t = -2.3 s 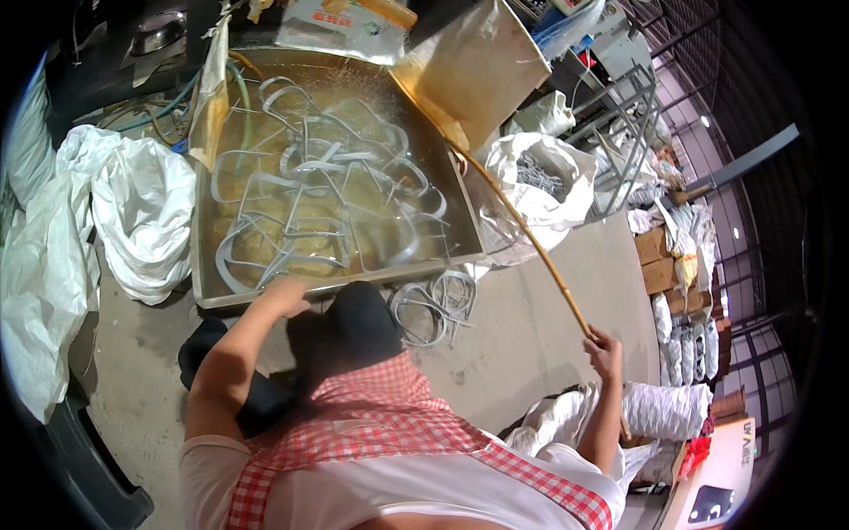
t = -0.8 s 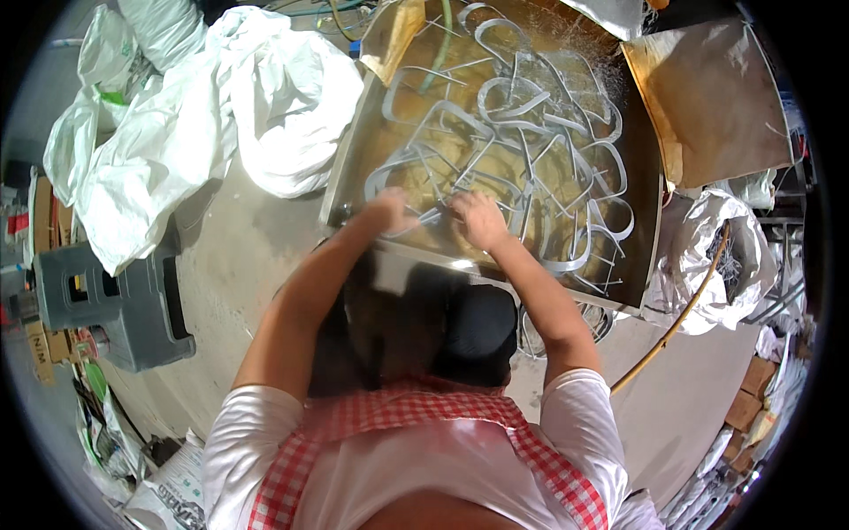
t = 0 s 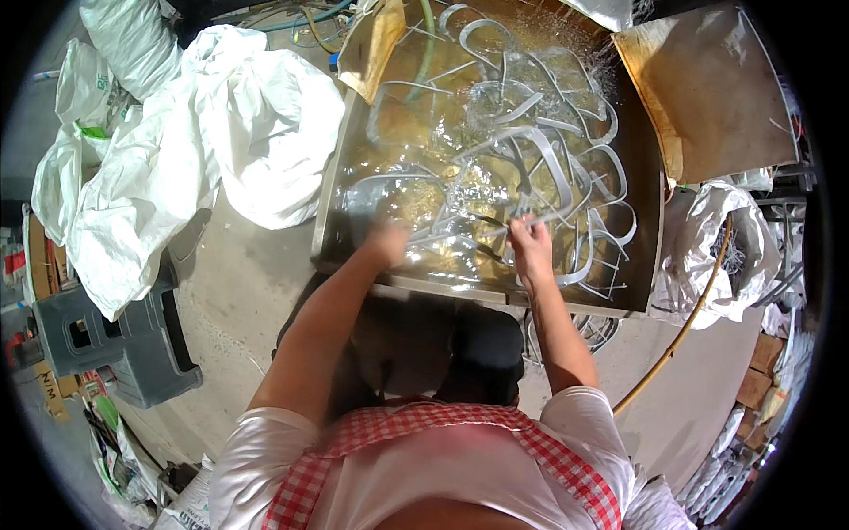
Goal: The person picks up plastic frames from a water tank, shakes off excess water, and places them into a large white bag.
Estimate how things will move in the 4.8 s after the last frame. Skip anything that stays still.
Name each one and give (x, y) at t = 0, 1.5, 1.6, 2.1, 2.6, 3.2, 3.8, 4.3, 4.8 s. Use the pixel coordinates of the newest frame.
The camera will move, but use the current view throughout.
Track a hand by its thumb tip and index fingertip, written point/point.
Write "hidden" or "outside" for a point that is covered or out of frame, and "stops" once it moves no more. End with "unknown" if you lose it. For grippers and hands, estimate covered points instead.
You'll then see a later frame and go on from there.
bunch of grey U-shaped plastic frames: (398, 205) (447, 195) (450, 196) (449, 180) (397, 166) (384, 149) (423, 207) (431, 211) (429, 202)
left hand: (398, 250)/(405, 236) (438, 246)/(453, 193) (447, 238)/(454, 190) (402, 220)/(423, 185) (326, 219)/(384, 183) (366, 215)/(382, 169) (374, 161)/(439, 168) (357, 166)/(443, 163) (354, 161)/(433, 176)
right hand: (513, 222)/(515, 221) (484, 190)/(465, 177) (483, 177)/(467, 154) (545, 222)/(505, 214) (522, 189)/(498, 185) (538, 187)/(533, 181) (474, 239)/(461, 233) (480, 231)/(469, 220) (556, 195)/(564, 173)

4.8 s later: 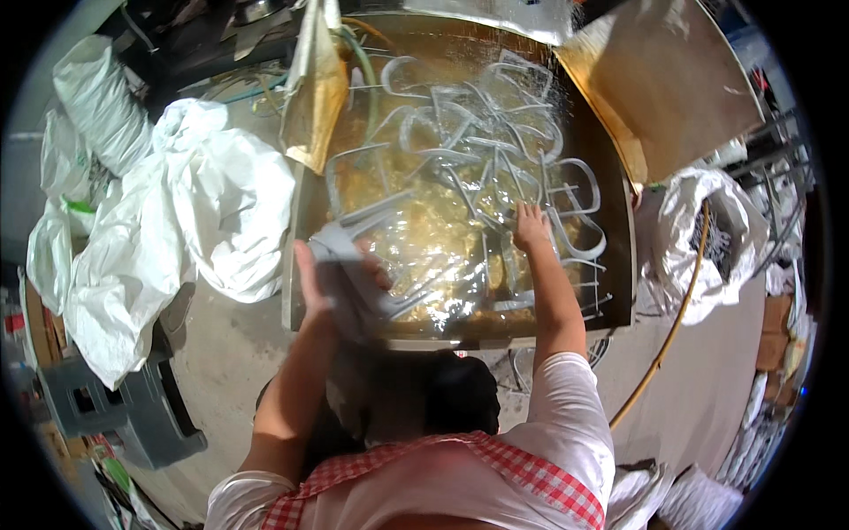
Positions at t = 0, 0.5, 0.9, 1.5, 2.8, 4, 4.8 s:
bunch of grey U-shaped plastic frames: (356, 276) (369, 271) (371, 271) (351, 322) (376, 180) (372, 183) (384, 194)
left hand: (293, 242)/(368, 244) (338, 237)/(402, 241) (352, 249)/(413, 251) (311, 291)/(422, 288) (361, 234)/(353, 219) (349, 241)/(360, 233) (365, 246)/(345, 220)
right hand: (517, 227)/(522, 204) (499, 223)/(504, 204) (437, 250)/(428, 202) (406, 275)/(377, 213) (430, 212)/(441, 192) (446, 277)/(433, 268) (615, 236)/(646, 193)

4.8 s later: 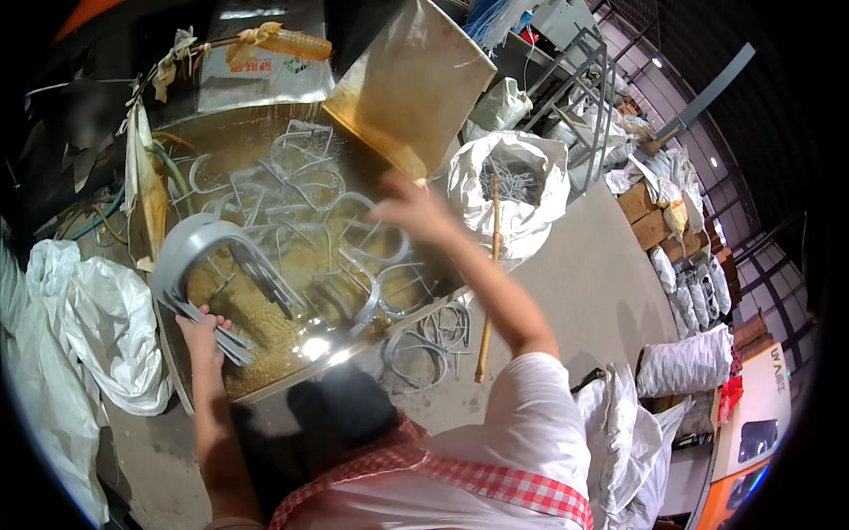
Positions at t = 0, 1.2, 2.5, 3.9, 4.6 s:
white woven bag with rolled rim: (119, 338) (119, 338) (111, 351) (144, 431) (136, 439)
bunch of grey U-shaped plastic frames: (212, 272) (191, 281) (163, 289) (136, 393) (179, 443)
left hand: (214, 318)/(193, 305) (164, 328)/(140, 312) (111, 391)/(89, 397) (136, 462)/(109, 472) (122, 500)/(101, 471)
right hand: (381, 217)/(399, 175) (222, 303)/(221, 284) (189, 337)/(187, 336) (167, 424)/(163, 421) (151, 429)/(150, 433)

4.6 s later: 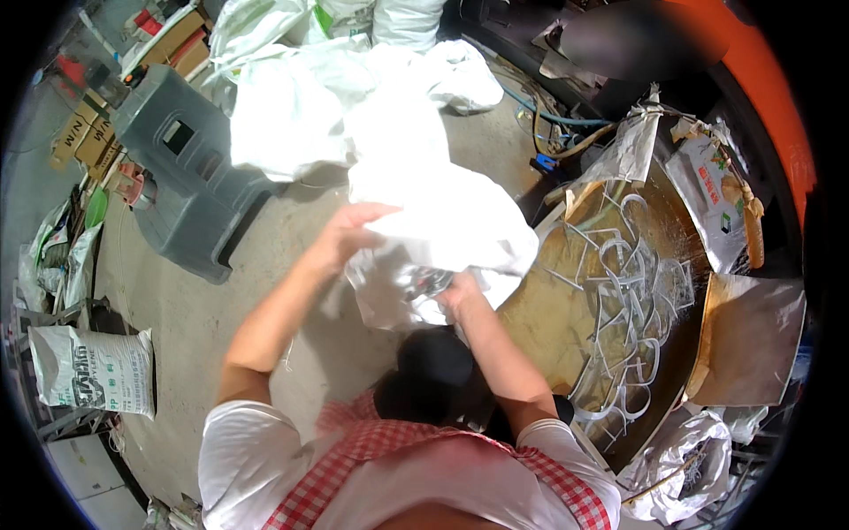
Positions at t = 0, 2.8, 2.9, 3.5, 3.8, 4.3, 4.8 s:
white woven bag with rolled rim: (440, 245) (419, 255) stops
bunch of grey U-shaped plastic frames: (431, 281) (414, 255) stops
bunch of grey U-shaped plastic frames: hidden (582, 375) (586, 377) (587, 343) (596, 315) (577, 311) (559, 335)
left hand: (370, 237)/(392, 205) (558, 377)/(558, 369) (557, 376)/(557, 368) (575, 325)/(572, 326) (578, 314)/(576, 315) (557, 335)/(568, 302) (535, 367)/(536, 353)
right hand: (443, 254)/(430, 248) (590, 392)/(584, 396) (591, 390)/(587, 394) (604, 341)/(609, 340) (560, 330)/(571, 314) (561, 351)/(562, 341) (588, 338)/(574, 346)

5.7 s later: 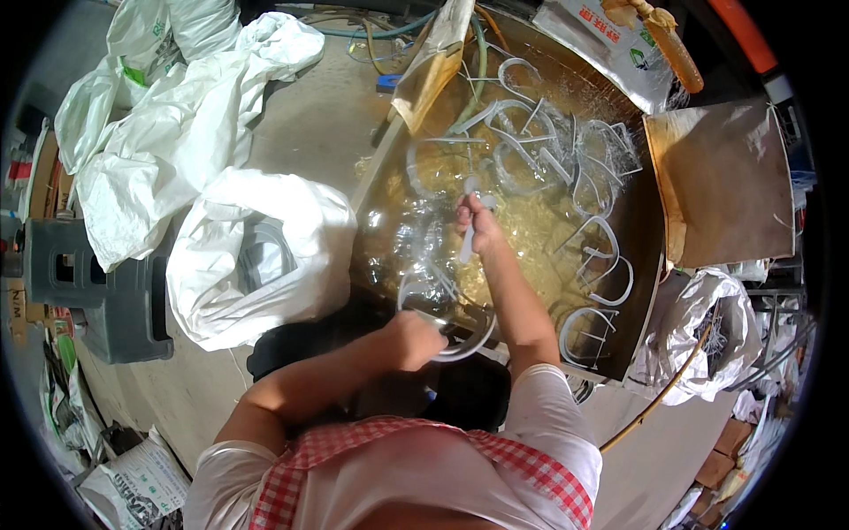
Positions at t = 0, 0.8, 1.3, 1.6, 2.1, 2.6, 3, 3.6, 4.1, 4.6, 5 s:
white woven bag with rolled rim: (260, 257) (260, 257) (260, 257) (260, 257) (260, 257) (260, 257) (260, 257) (260, 257) (254, 258) (279, 245) (279, 255)
bunch of grey U-shaped plastic frames: (444, 311) (464, 248) (455, 245) (478, 236) (450, 143) (423, 94) (292, 113) (247, 237) (310, 245) (323, 245) (295, 268)
left hand: (434, 355)/(431, 347) (440, 215)/(496, 227) (464, 311)/(501, 284) (454, 251)/(472, 208) (446, 199)/(440, 187) (385, 167)/(378, 154) (315, 176)/(305, 158) (209, 265)/(185, 239) (284, 228)/(282, 219) (315, 245)/(313, 240) (279, 288)/(277, 287)
right hand: (469, 193)/(464, 202) (495, 297)/(498, 286) (495, 201)/(476, 168) (506, 200)/(503, 182) (561, 238)/(511, 191) (547, 242)/(560, 236) (697, 262)/(691, 253) (323, 213)/(344, 170) (314, 221)/(319, 169) (322, 206)/(331, 159) (318, 213)/(338, 160)

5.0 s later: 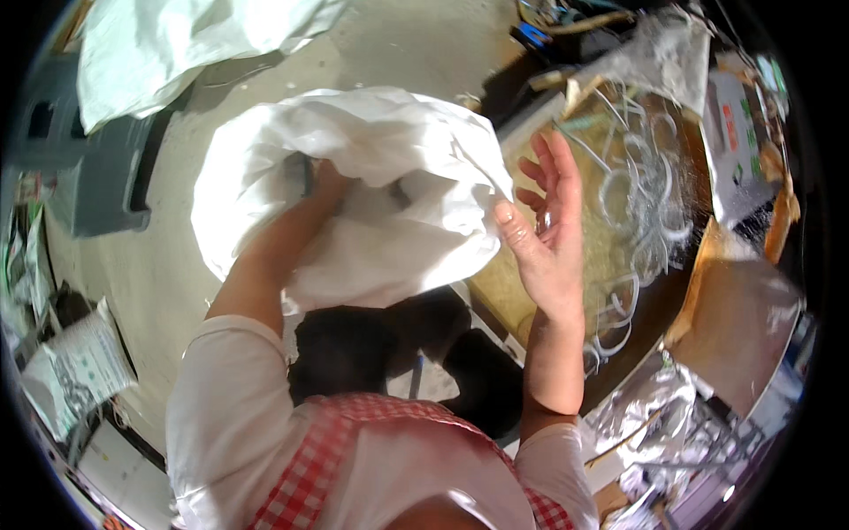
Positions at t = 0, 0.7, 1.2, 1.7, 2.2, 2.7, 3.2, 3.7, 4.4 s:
bunch of grey U-shaped plastic frames: (582, 363) (581, 360) (581, 318) (575, 301) (591, 287) (616, 288) (645, 318) (595, 270) (615, 314)
left hand: (305, 202)/(302, 199) (276, 158)/(279, 160) (554, 329)/(588, 316) (536, 267)/(531, 261) (562, 263)/(563, 242) (572, 257)/(569, 237) (540, 318)/(540, 287) (574, 275)/(567, 260) (617, 304)/(627, 278)
right hand: (497, 204)/(543, 142) (549, 348)/(563, 348) (527, 322)/(534, 293) (604, 299)/(611, 308) (577, 293)/(583, 287) (566, 259)/(524, 249) (603, 244)/(588, 222) (672, 263)/(662, 253) (580, 324)/(586, 285)

